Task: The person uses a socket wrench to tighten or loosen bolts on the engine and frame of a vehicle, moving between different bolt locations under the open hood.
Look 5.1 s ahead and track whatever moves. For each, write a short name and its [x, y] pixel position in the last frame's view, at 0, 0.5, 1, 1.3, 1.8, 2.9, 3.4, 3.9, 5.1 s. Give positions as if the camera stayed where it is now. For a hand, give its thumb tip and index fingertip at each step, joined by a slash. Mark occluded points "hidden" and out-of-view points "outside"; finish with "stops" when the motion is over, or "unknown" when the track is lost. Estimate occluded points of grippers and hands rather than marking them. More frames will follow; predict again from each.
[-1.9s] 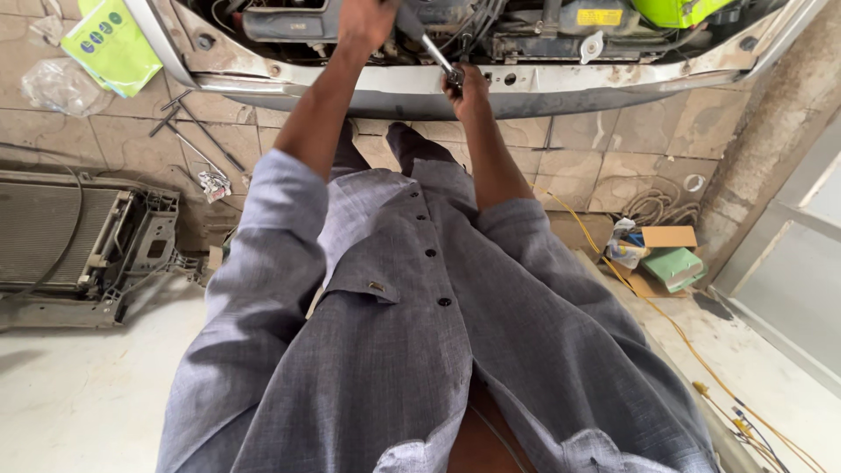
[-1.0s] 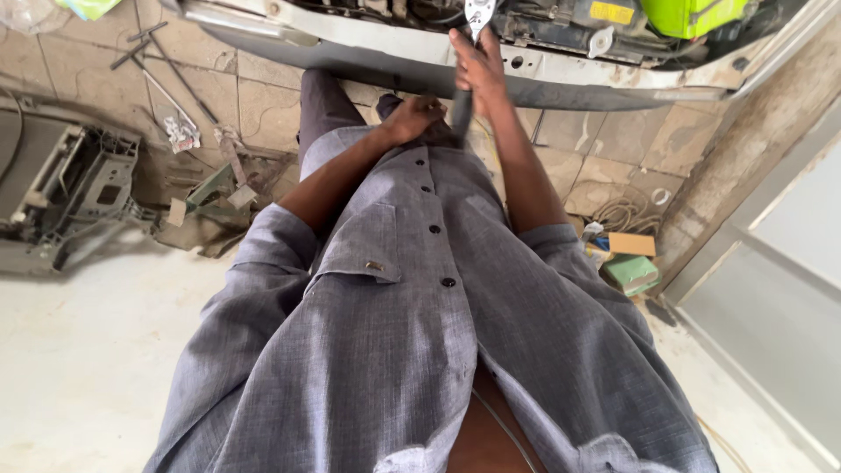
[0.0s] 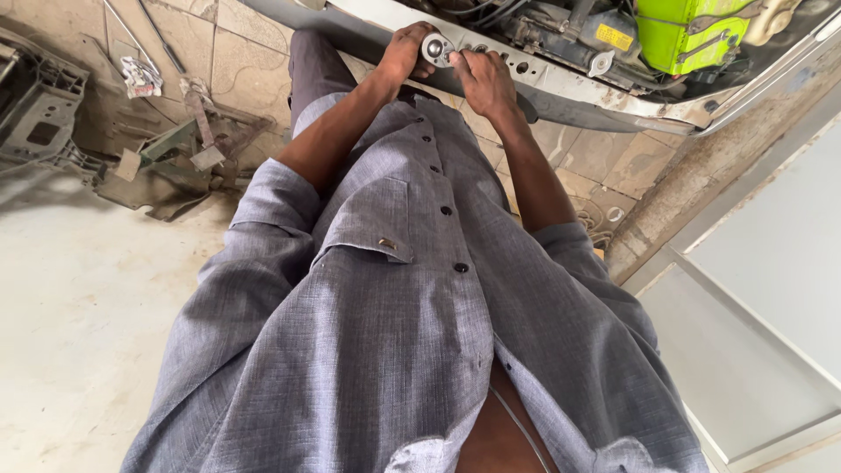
chrome ratchet socket wrench with dark grey handle: [482, 79] [508, 47] [503, 3] outside hidden [477, 44] hidden hidden [508, 27]
left hand: [423, 26]/[439, 36] [413, 27]/[421, 27] [269, 72]/[275, 66] [252, 100]/[258, 94] [270, 96]/[275, 92] [286, 89]/[288, 86] stops
right hand: [456, 54]/[463, 79] [457, 65]/[480, 49] [450, 32]/[471, 10] [450, 23]/outside unknown

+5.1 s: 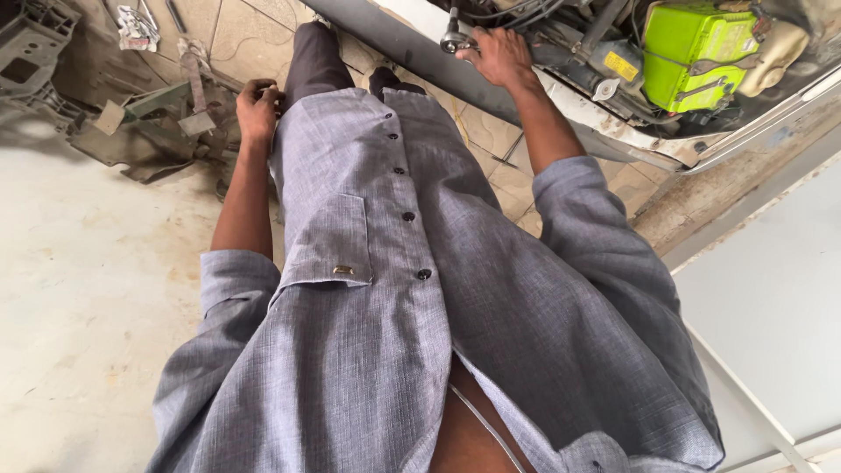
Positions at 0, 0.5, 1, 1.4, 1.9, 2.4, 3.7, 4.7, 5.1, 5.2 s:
chrome ratchet socket wrench with dark grey handle: [506, 51] [498, 14] [494, 43] [482, 66] [492, 55] [490, 45] [489, 32] [477, 47] [473, 29] [472, 32]
left hand: [274, 83]/[276, 79] [277, 84]/[277, 80] [288, 79]/[287, 74] [312, 64]/[312, 56] [249, 87]/[250, 78] [239, 101]/[240, 94] [257, 94]/[258, 86] [430, 37]/[429, 22] [415, 9]/[426, 14] [414, 3]/[426, 10]
right hand: [457, 54]/[475, 36] [465, 45]/[478, 27] [459, 9]/[472, 20] [436, 55]/[461, 52] [439, 51]/[462, 41] [438, 48]/[460, 32] [438, 60]/[453, 43] [428, 48]/[447, 42] [423, 57]/[443, 43] [418, 58]/[436, 42]

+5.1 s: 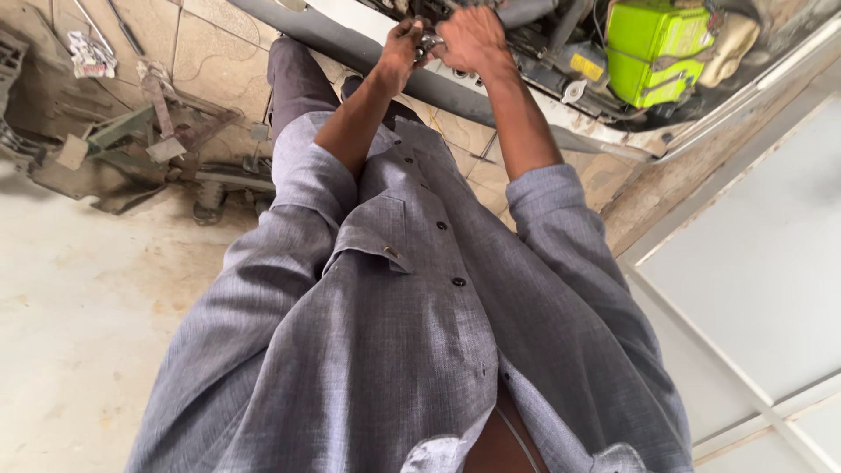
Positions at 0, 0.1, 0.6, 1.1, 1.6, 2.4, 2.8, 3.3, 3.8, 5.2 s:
chrome ratchet socket wrench with dark grey handle: [484, 26] [483, 29] [443, 81] [487, 43] [471, 64] [459, 20] [461, 78] [486, 45] [468, 66] [491, 51]
left hand: [428, 7]/[437, 12] [428, 1]/[439, 7] outside/[449, 6] [461, 8]/[464, 1] [450, 10]/[457, 4] [438, 21]/[450, 13] [445, 14]/[455, 12] [439, 10]/[443, 5] [440, 9]/[447, 5] [457, 23]/[457, 19]
right hand: [433, 55]/[452, 42] [429, 56]/[445, 40] [410, 45]/[421, 60] [434, 59]/[452, 50] [427, 48]/[439, 47] [438, 42]/[441, 36] [422, 50]/[432, 43] [438, 66]/[440, 55] [420, 51]/[440, 48] [441, 55]/[452, 49]

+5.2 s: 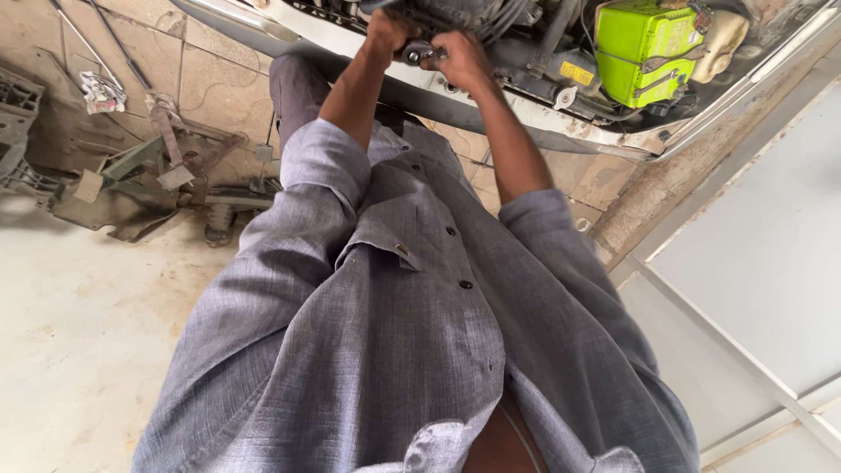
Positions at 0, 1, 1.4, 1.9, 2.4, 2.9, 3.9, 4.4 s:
chrome ratchet socket wrench with dark grey handle: [469, 54] [422, 149] [408, 144] [468, 18] outside outside outside outside
left hand: [433, 30]/[433, 27] [385, 107]/[390, 101] [378, 95]/[390, 95] outside outside outside outside outside
right hand: [420, 62]/[432, 56] [381, 139]/[394, 140] [374, 130]/[387, 131] [427, 13]/[438, 3] outside outside outside outside

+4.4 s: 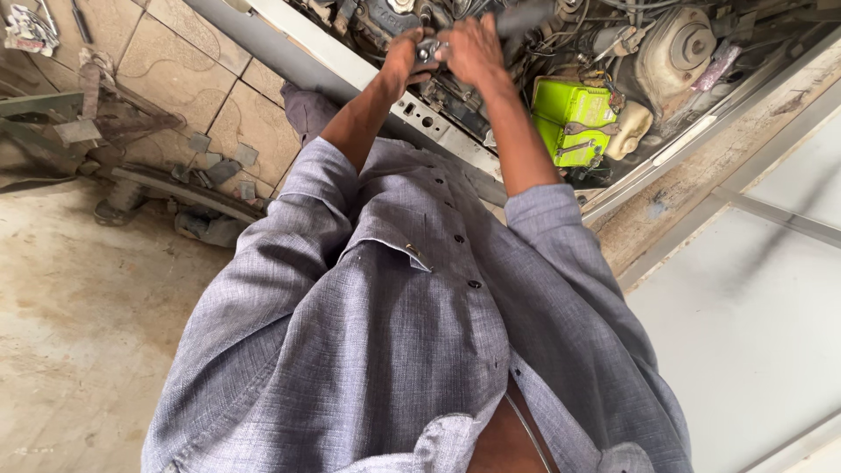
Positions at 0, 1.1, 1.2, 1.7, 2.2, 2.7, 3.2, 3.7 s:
chrome ratchet socket wrench with dark grey handle: [481, 33] [478, 55] [487, 36] [478, 65] [451, 80] [477, 31] [451, 84] [465, 76]
left hand: [418, 31]/[435, 34] [430, 21]/[439, 21] [431, 23]/[437, 26] [437, 21]/[435, 26] stops
right hand: [439, 59]/[440, 44] [438, 59]/[445, 47] [446, 55]/[450, 40] [436, 58]/[451, 48] [427, 52]/[441, 55] [441, 48]/[453, 35] [432, 57]/[447, 63] [430, 57]/[449, 59]

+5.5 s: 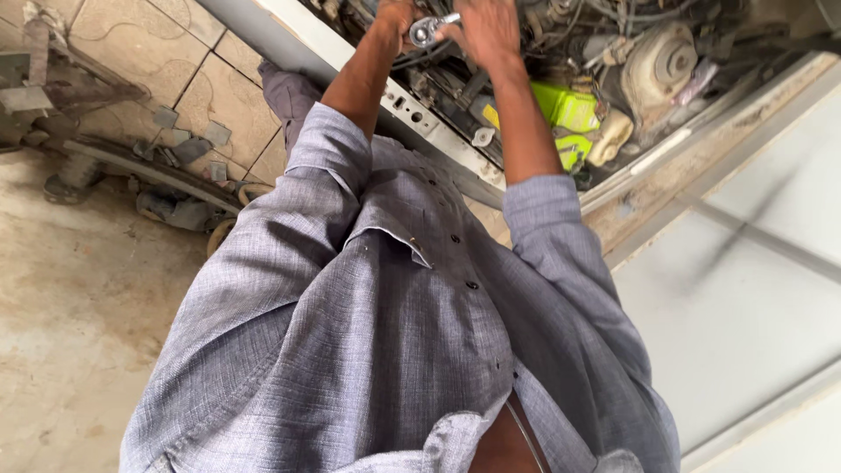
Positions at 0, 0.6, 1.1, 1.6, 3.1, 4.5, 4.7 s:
chrome ratchet socket wrench with dark grey handle: [474, 14] [445, 71] [484, 15] [478, 16] [448, 119] [456, 65] [462, 75]
left hand: [433, 5]/[434, 7] outside outside/[446, 3] outside/[440, 4] [402, 81]/[411, 83] [407, 62]/[418, 64] [410, 55]/[417, 58]
right hand: [440, 34]/[461, 9] [423, 42]/[448, 47] [440, 31]/[467, 15] unknown

